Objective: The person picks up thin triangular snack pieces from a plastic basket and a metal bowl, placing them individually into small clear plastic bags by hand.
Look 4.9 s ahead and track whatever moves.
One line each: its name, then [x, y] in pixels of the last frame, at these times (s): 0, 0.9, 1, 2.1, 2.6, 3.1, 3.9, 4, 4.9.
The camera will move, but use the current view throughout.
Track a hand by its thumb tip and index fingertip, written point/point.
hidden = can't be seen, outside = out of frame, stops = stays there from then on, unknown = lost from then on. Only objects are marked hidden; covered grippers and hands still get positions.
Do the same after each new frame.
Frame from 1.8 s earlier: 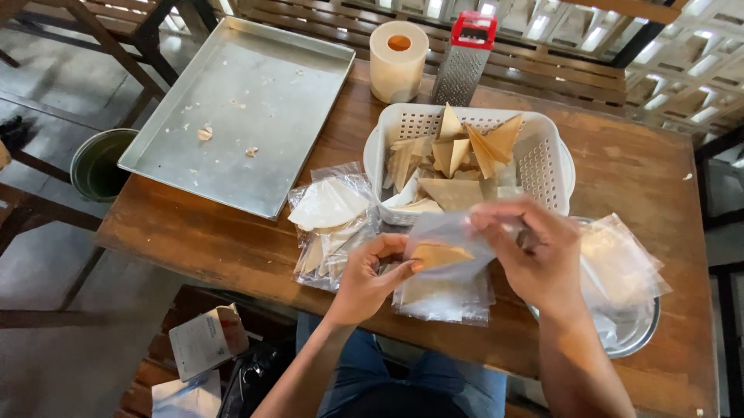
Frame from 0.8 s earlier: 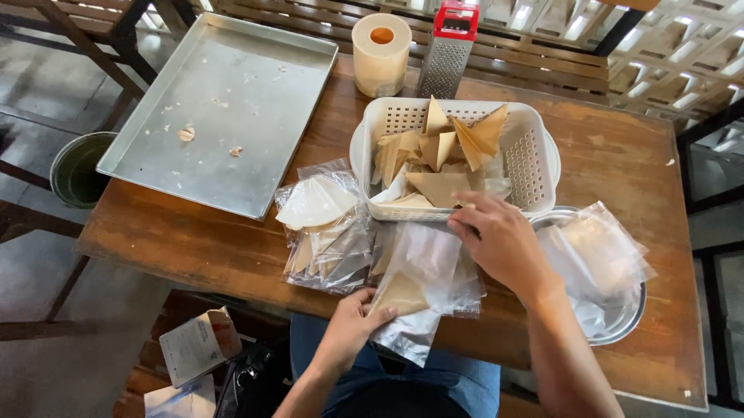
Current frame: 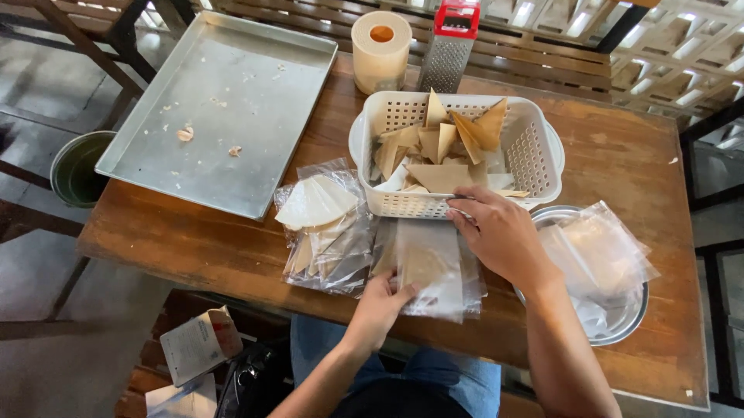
small clear plastic bag: [428, 269] [460, 272] stops
small clear plastic bag: hidden hidden hidden [547, 261] [558, 264] [581, 263] [449, 260] [454, 268] [419, 247]
left hand: [420, 282]/[417, 269] [372, 269]/[369, 251] [379, 268]/[379, 254] [394, 271]/[402, 269] [394, 274]/[404, 271] [395, 275]/[406, 272] [458, 284]/[456, 277] [451, 272]/[453, 273] [408, 240]/[414, 245]
right hand: [453, 213]/[451, 204] [516, 289]/[521, 274] [521, 290]/[517, 280] [551, 273]/[547, 276] [567, 265]/[574, 258] [604, 248]/[608, 249] [462, 266]/[465, 241] [468, 253]/[466, 234] [460, 176]/[456, 169]

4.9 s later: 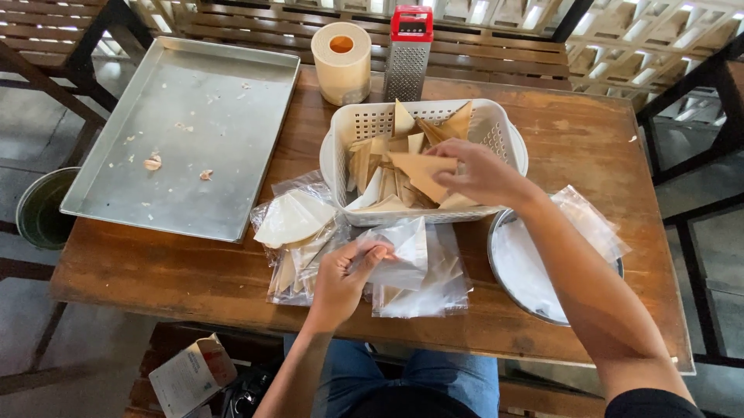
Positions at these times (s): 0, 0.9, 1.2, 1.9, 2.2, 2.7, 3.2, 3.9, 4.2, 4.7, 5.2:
small clear plastic bag: [398, 252] [413, 259] [415, 263] [424, 266] [430, 274] [427, 266] [445, 255] [443, 259] [439, 261] [402, 296] [415, 279]
tan triangular piece: [423, 174] [439, 199] [433, 203] [403, 230] [399, 255] [402, 255] [423, 258] [426, 274] [428, 283] [396, 321] [413, 297]
left hand: [386, 246]/[393, 250] [403, 256]/[405, 251] [404, 259]/[407, 255] [406, 256]/[408, 247] [404, 252]/[404, 248] [390, 253]/[390, 255] [408, 264]/[405, 252] [407, 268]/[409, 261] [416, 278]/[417, 267] [393, 309]/[392, 301] [404, 284]/[403, 281]
right hand: [431, 177]/[427, 170] [449, 189]/[435, 150] [444, 194]/[427, 167] [420, 216]/[410, 207] [409, 238]/[406, 240] [419, 239]/[419, 241] [450, 218]/[450, 215] [455, 203]/[447, 197] [450, 201]/[448, 181] [441, 228]/[434, 221] [440, 211]/[437, 205]

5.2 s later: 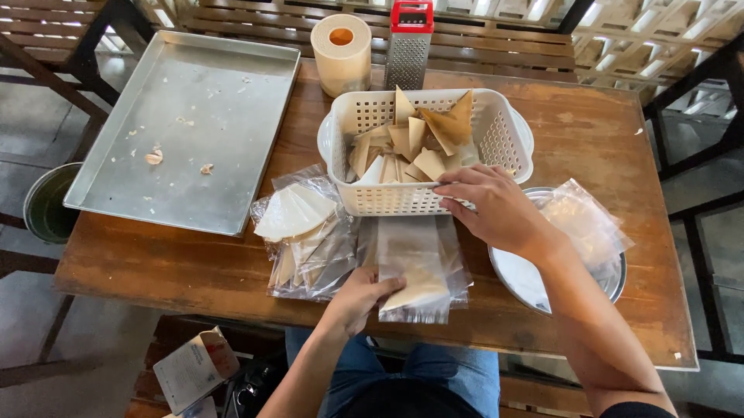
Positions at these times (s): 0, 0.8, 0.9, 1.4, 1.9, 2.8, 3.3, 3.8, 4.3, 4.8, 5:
tan triangular piece: [414, 290] [411, 267] [411, 267] [411, 267] [411, 267] hidden hidden hidden hidden hidden hidden
small clear plastic bag: hidden hidden hidden [534, 238] [553, 227] [424, 261] [406, 253] [425, 257] [435, 271] [440, 275] [437, 280]
tan triangular piece: [443, 129] [443, 129] [443, 129] [443, 129] [443, 129] [443, 129] [436, 145] [461, 199] [496, 187] [507, 189] [509, 181]
left hand: [405, 277]/[404, 275] [365, 276]/[367, 271] [359, 275]/[363, 272] [375, 273]/[383, 271] [406, 270]/[412, 264] [428, 255]/[428, 254] [409, 249]/[409, 246] [427, 251]/[428, 218] [450, 239]/[443, 242] [465, 250]/[455, 256] [460, 251]/[449, 260]
right hand: [441, 204]/[438, 197] [501, 239]/[505, 230] [499, 264]/[507, 246] [535, 260]/[530, 244] [576, 240]/[583, 218] [471, 167]/[466, 157] [464, 148]/[462, 140] [476, 185]/[473, 176] [506, 190]/[526, 154] [519, 189]/[533, 142] [522, 181]/[536, 138]

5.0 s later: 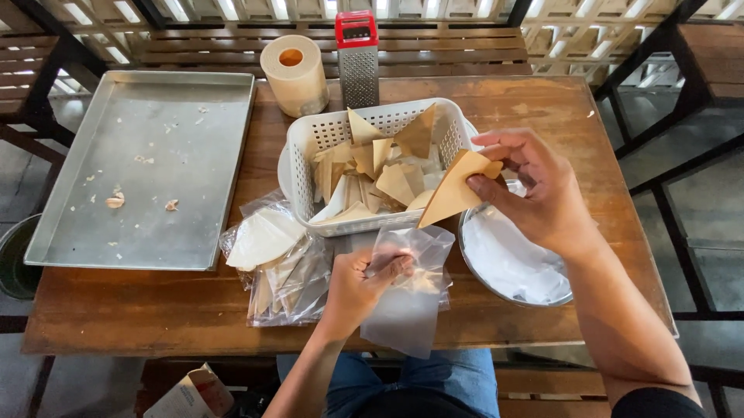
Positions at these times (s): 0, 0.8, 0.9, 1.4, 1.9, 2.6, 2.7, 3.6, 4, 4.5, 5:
small clear plastic bag: [406, 290] [396, 312] [394, 314] [391, 309] [377, 295] [374, 325] [374, 326] [402, 237] [384, 235] [383, 239] [371, 321]
tan triangular piece: [456, 187] [456, 190] [455, 190] [418, 222] [391, 234] [382, 262] [381, 264] [400, 239] [388, 247] [373, 303] [363, 344]
left hand: [424, 259]/[416, 269] [410, 263]/[409, 262] [411, 261]/[410, 260] [416, 264]/[410, 269] [406, 254]/[401, 251] [389, 251]/[379, 226] [390, 247]/[380, 223] [392, 281]/[376, 245] [398, 270]/[384, 243] [393, 254]/[391, 246] [364, 309]/[368, 304]
right hand: [472, 182]/[478, 140] [471, 181]/[469, 142] [470, 183]/[469, 143] [431, 216]/[423, 183] [402, 221]/[395, 216] [395, 258]/[395, 248] [396, 261]/[397, 245] [436, 186]/[434, 184] [415, 208]/[409, 206] [413, 223]/[409, 219] [408, 235]/[407, 232]

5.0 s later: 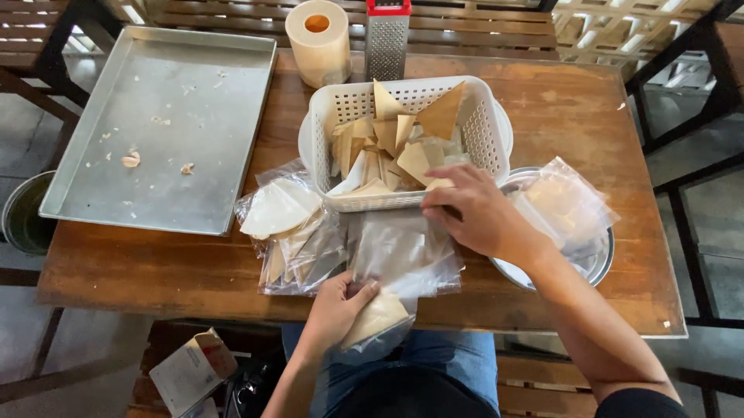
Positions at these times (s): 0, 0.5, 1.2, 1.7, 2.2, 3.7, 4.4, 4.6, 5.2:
small clear plastic bag: [384, 296] [400, 263] [403, 259] [410, 258] [422, 251] [408, 248] stops
tan triangular piece: [374, 318] [401, 282] [394, 268] hidden hidden [397, 238] stops
small clear plastic bag: hidden hidden hidden hidden hidden [526, 223] [487, 213] [437, 259] [378, 231]
left hand: [377, 284]/[380, 281] [396, 255]/[394, 260] [393, 240]/[380, 222] [411, 238]/[402, 215] [414, 249]/[403, 223] [416, 273]/[429, 255] [485, 271]/[456, 193] [448, 250]/[441, 221] [337, 244]/[389, 228]
right hand: [428, 213]/[427, 210] [419, 202]/[418, 193] [417, 202]/[419, 190] [418, 201]/[418, 190] [418, 206]/[419, 195] [533, 218]/[527, 218] [495, 210]/[487, 215] [460, 208]/[443, 215] [377, 313]/[366, 301]

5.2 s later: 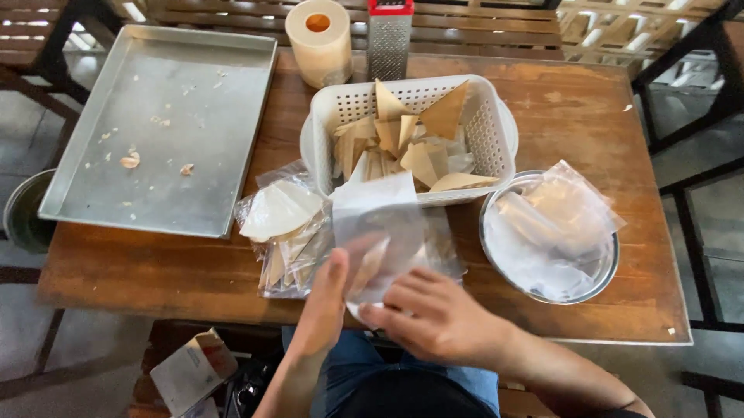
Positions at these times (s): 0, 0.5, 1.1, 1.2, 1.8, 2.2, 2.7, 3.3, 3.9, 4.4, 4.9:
small clear plastic bag: [378, 238] [354, 286] [363, 281] [360, 281] [366, 280] [365, 279] [366, 279] [371, 281] [385, 277] [382, 283] [377, 291]
tan triangular piece: [407, 129] [407, 129] [391, 136] [393, 132] [450, 151] [450, 175] [441, 196] [445, 203] [409, 222] [381, 234] [371, 264]
left hand: [336, 252]/[389, 234] [361, 247]/[364, 245] [365, 247]/[373, 254] [366, 248]/[371, 262] [377, 250]/[380, 251] [375, 237]/[384, 244] [378, 245]/[386, 250] [382, 251]/[389, 247] [390, 253]/[401, 251] [400, 257]/[403, 250] [379, 253]/[374, 227]
right hand: [376, 323]/[365, 311] [383, 324]/[380, 322] [398, 152]/[400, 142] [403, 139]/[411, 135] [490, 132]/[472, 139] [462, 174]/[472, 166] [450, 200]/[453, 162] [459, 203]/[458, 173] [422, 219]/[418, 190] [399, 225]/[392, 210] [382, 257]/[380, 251]

